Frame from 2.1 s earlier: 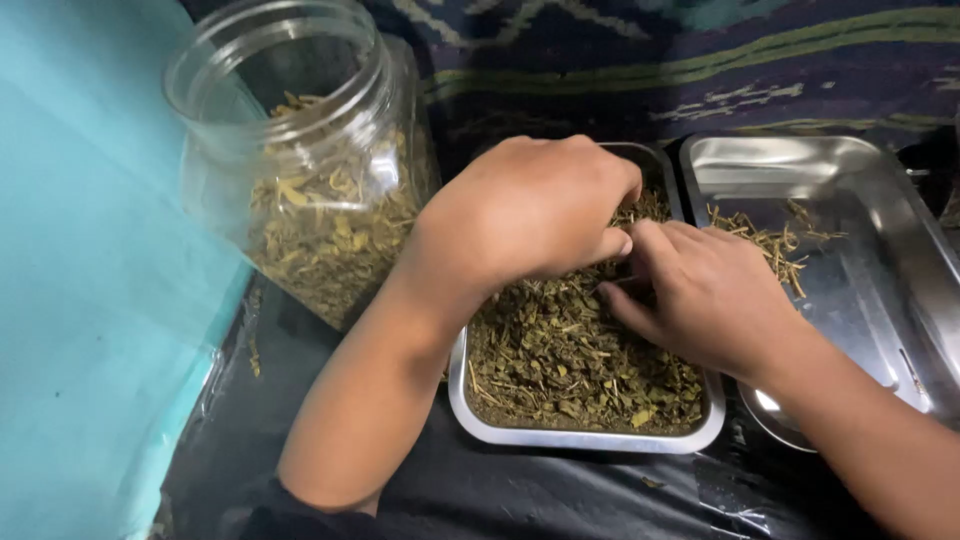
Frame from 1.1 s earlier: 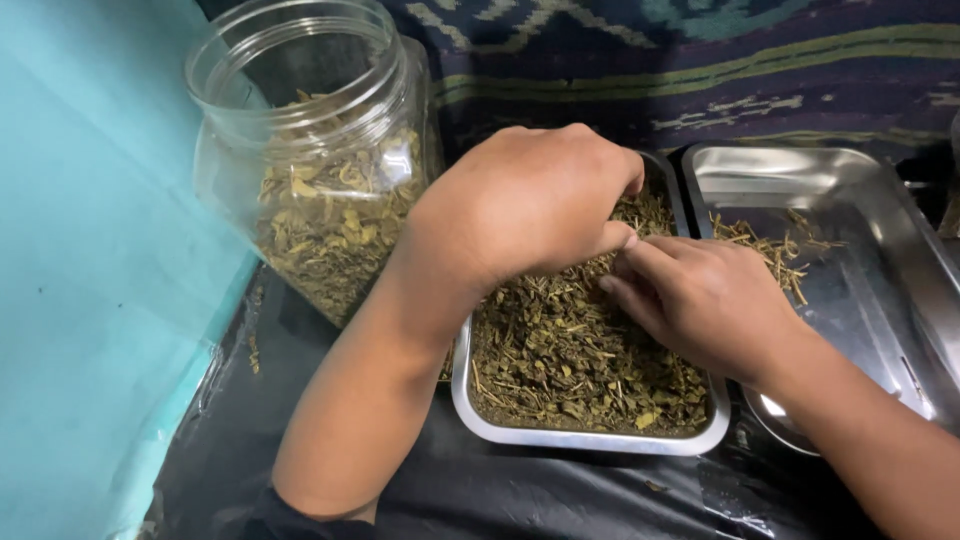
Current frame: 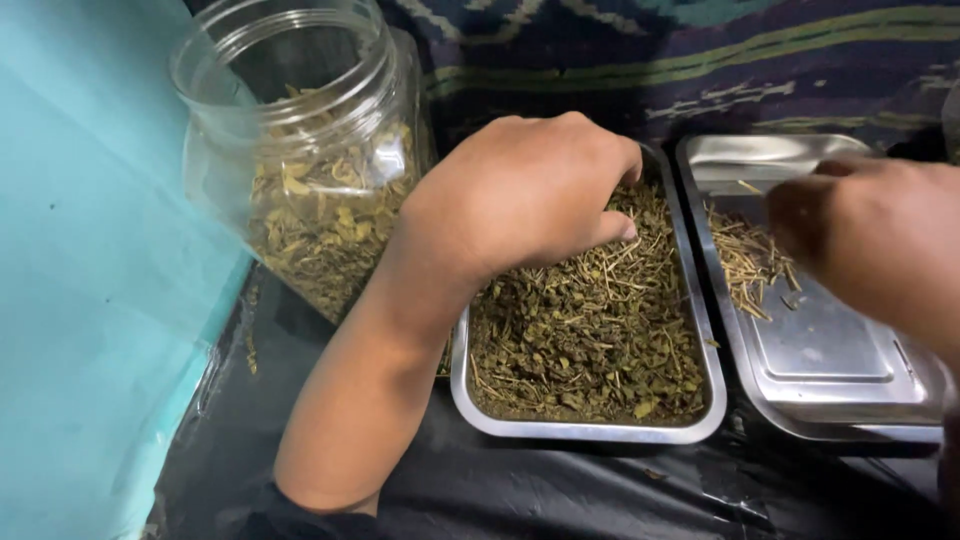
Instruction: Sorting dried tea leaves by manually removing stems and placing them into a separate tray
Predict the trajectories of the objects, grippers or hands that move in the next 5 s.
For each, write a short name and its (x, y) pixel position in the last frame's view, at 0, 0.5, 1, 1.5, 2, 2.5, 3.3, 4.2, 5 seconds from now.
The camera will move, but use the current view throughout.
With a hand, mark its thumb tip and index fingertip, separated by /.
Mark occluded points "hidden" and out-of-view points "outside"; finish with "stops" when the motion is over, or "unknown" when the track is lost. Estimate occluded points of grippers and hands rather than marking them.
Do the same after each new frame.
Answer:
pinch of thin dried tea stems: (754, 191) (777, 191) hidden hidden hidden hidden hidden hidden hidden
right hand: (774, 205)/(818, 239) (780, 188)/(810, 218) (655, 330)/(649, 290) (643, 303)/(669, 294) (643, 321)/(672, 310) (625, 312)/(649, 307) stops

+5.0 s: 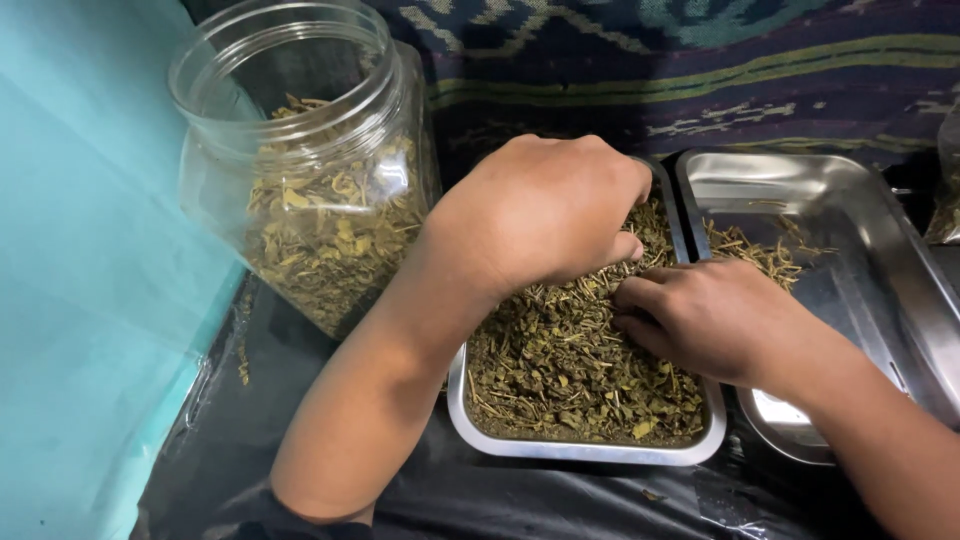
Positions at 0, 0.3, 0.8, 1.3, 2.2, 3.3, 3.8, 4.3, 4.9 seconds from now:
left hand: (630, 245)/(610, 218) (630, 245)/(608, 220) (632, 245)/(614, 220) (632, 247)/(614, 222) (638, 254)/(620, 232) (642, 258)/(620, 235) (654, 270)/(626, 234) (634, 261)/(625, 238) (566, 279)/(562, 304)

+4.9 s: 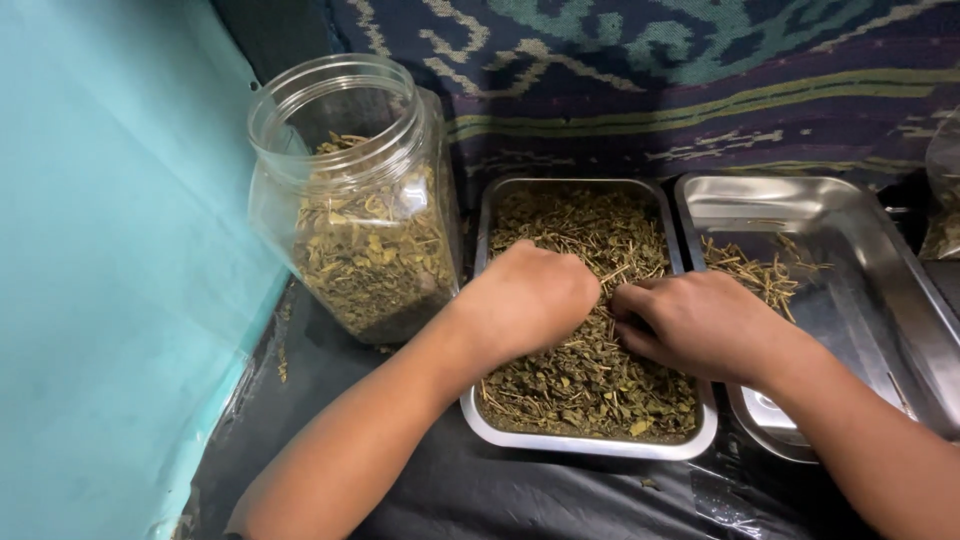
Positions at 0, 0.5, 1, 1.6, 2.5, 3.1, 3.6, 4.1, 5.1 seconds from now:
pinch of thin dried tea stems: (610, 280) (627, 268) (612, 282) (664, 279) hidden hidden hidden hidden hidden
left hand: (568, 287)/(565, 311) (591, 255)/(581, 260) (590, 269)/(570, 250) (596, 274)/(568, 256) (560, 255)/(572, 262) (585, 266)/(573, 273) (584, 273)/(573, 276) (579, 259)/(578, 271) (594, 269)/(588, 276)
right hand: (626, 329)/(626, 319) (628, 287)/(636, 263) (626, 295)/(634, 281) (674, 278)/(708, 299) (625, 348)/(644, 336) (607, 351)/(630, 335) stops

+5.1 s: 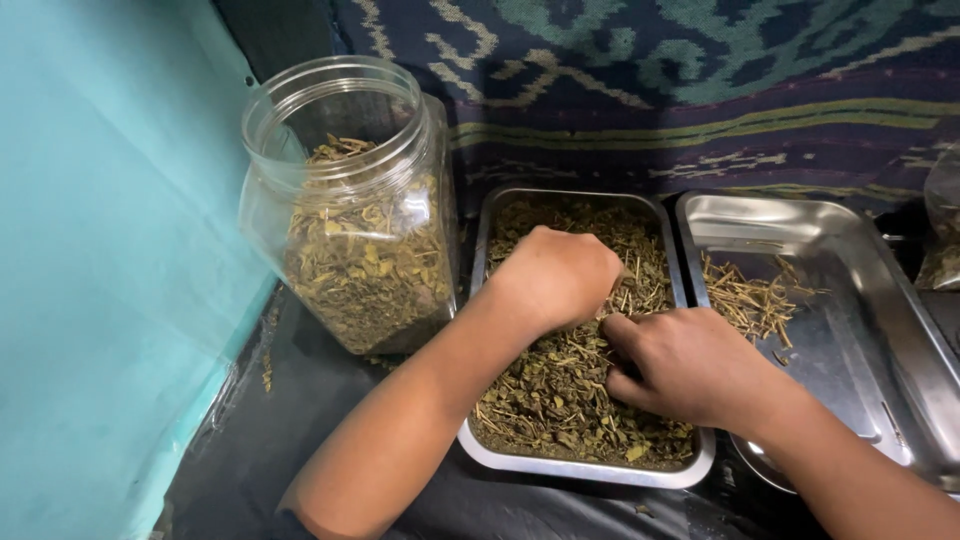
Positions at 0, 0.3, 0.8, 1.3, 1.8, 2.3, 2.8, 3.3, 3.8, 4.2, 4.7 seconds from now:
left hand: (593, 286)/(587, 293) (587, 285)/(585, 295) (588, 280)/(586, 296) (589, 286)/(587, 295) (592, 291)/(588, 293) (598, 301)/(593, 296) (600, 287)/(594, 297) (596, 287)/(591, 300) (591, 289)/(583, 301) (570, 313)/(573, 317) (575, 310)/(579, 321)

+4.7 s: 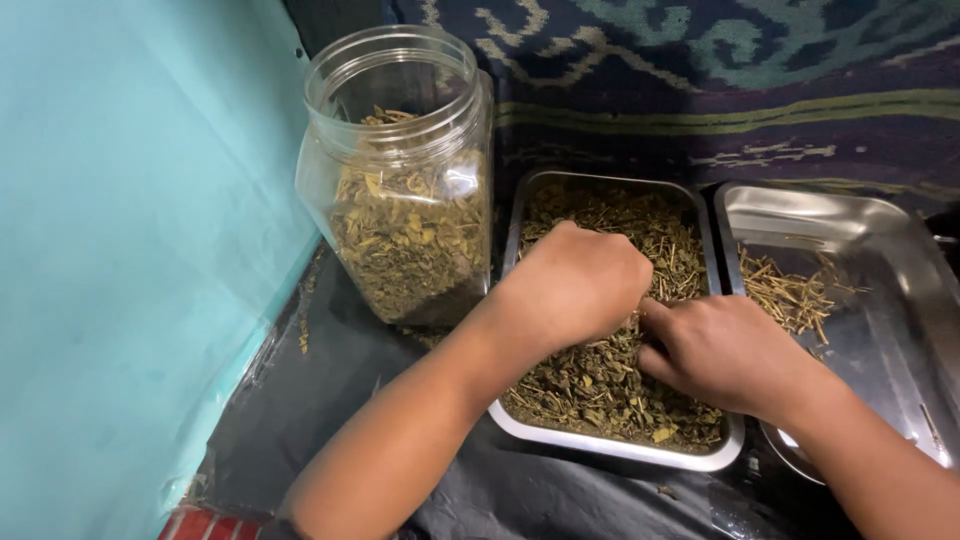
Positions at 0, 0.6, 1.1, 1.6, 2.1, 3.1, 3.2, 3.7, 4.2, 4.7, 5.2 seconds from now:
left hand: (610, 290)/(612, 301) (597, 294)/(597, 314) (593, 291)/(597, 312) (595, 290)/(594, 319) (607, 296)/(606, 315) (640, 302)/(632, 321) (634, 301)/(628, 320) (625, 303)/(621, 321) (627, 305)/(620, 322) (622, 305)/(609, 327) (621, 302)/(617, 319)
right hand: (639, 352)/(662, 332) (640, 345)/(663, 330) (649, 338)/(673, 330) (696, 311)/(710, 315) (656, 350)/(670, 324) (654, 341)/(686, 332) (654, 342)/(684, 331) (648, 338)/(668, 320) stops

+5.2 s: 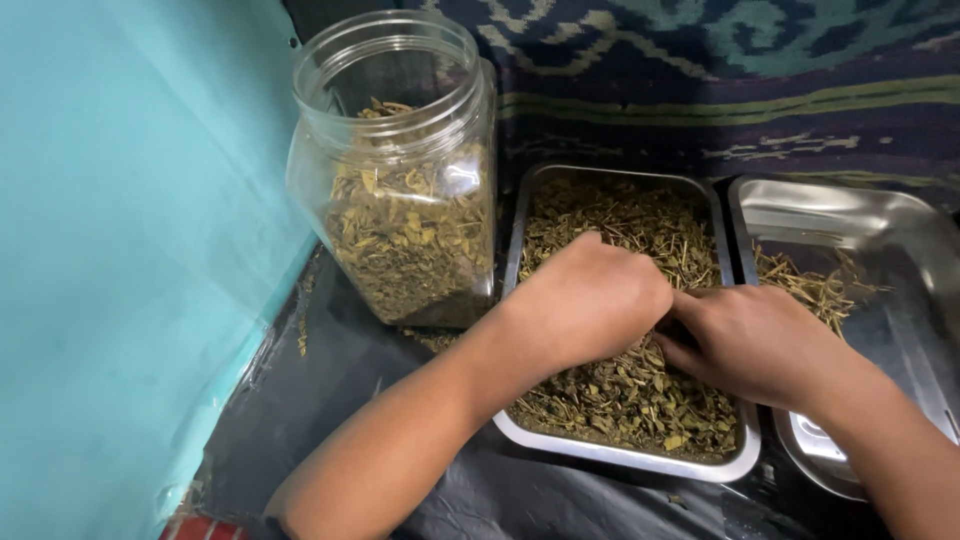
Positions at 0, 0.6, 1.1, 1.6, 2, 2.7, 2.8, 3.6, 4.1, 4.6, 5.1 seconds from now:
left hand: (631, 303)/(627, 321) (610, 292)/(613, 316) (614, 300)/(611, 322) (614, 300)/(613, 321) (618, 303)/(611, 322) (620, 303)/(618, 321) (618, 303)/(616, 322) (624, 306)/(621, 324) (625, 305)/(621, 323) (630, 316)/(628, 321) (630, 302)/(624, 322)

